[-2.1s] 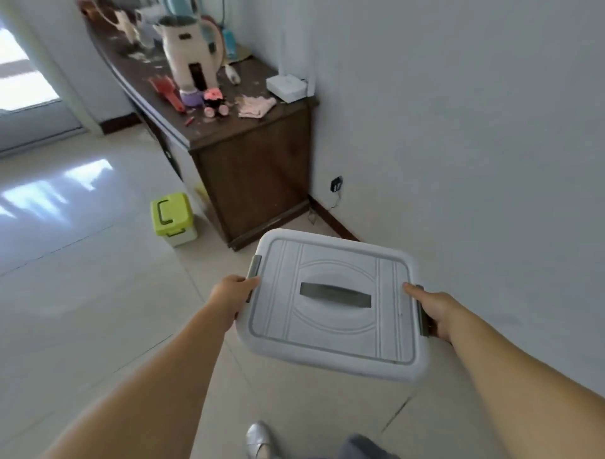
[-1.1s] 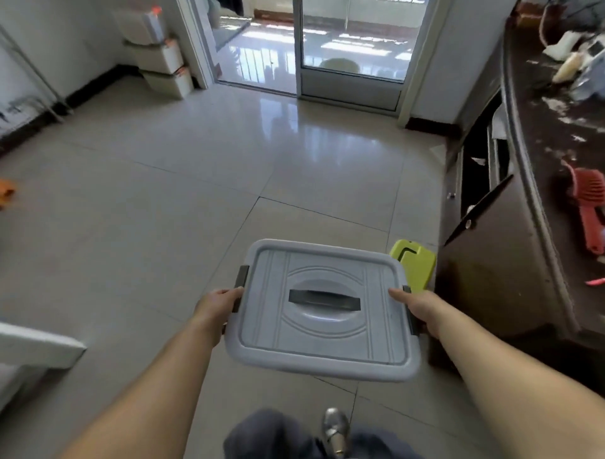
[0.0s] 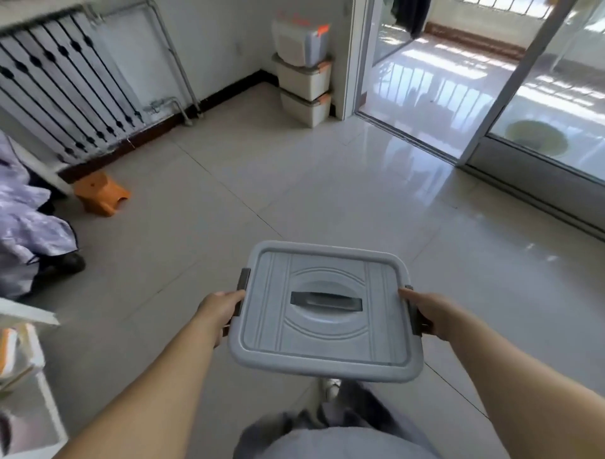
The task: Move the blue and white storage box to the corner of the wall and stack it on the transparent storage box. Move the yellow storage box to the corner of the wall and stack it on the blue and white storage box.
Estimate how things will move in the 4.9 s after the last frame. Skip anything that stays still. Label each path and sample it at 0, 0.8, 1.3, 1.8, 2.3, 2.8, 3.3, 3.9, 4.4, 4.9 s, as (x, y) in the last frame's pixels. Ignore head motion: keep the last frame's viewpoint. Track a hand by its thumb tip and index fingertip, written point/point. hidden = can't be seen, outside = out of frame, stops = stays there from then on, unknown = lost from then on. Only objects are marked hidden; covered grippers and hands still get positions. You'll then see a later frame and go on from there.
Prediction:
blue and white storage box: (326, 308) (268, 106) (264, 43) outside outside outside outside outside outside hidden
left hand: (250, 294)/(251, 298) (221, 98)/(220, 99) (226, 36)/(226, 42) outside outside outside outside outside outside (351, 32)/(349, 25)
right hand: (393, 290)/(400, 305) (312, 104)/(320, 119) (297, 33)/(305, 50) outside outside outside outside outside (339, 1)/(340, 19) (332, 71)/(325, 80)

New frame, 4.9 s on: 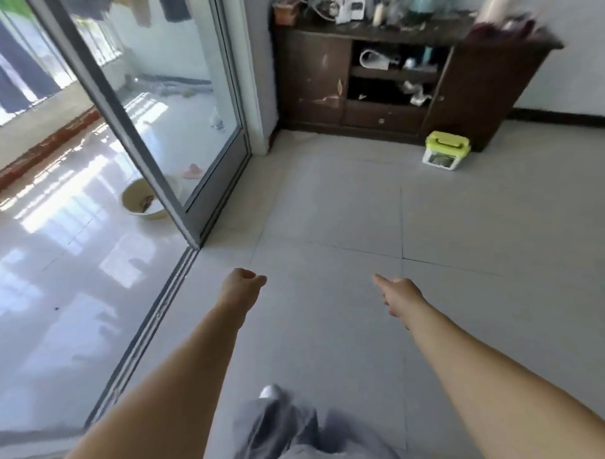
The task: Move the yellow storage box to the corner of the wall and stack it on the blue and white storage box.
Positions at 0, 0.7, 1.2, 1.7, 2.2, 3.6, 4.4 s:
small yellow-lidded storage box: (446, 150) (446, 150) (446, 150) (446, 150) (446, 150) (449, 150) (472, 119)
left hand: (263, 282)/(258, 284) (393, 161)/(391, 157) (445, 125)/(442, 129) (465, 94)/(461, 98) (473, 77)/(471, 80) (437, 135)/(427, 142) (450, 100)/(447, 110)
right hand: (373, 273)/(377, 286) (467, 184)/(464, 197) (520, 152)/(523, 156) (528, 113)/(531, 116) (515, 92)/(516, 98) (475, 142)/(470, 153) (500, 110)/(496, 119)

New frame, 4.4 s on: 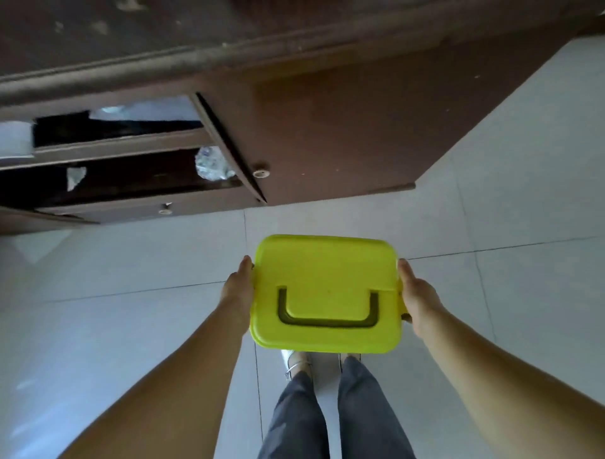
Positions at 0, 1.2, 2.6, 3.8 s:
small yellow-lidded storage box: (326, 294) outside hidden hidden
right hand: (400, 258)/(390, 290) outside unknown

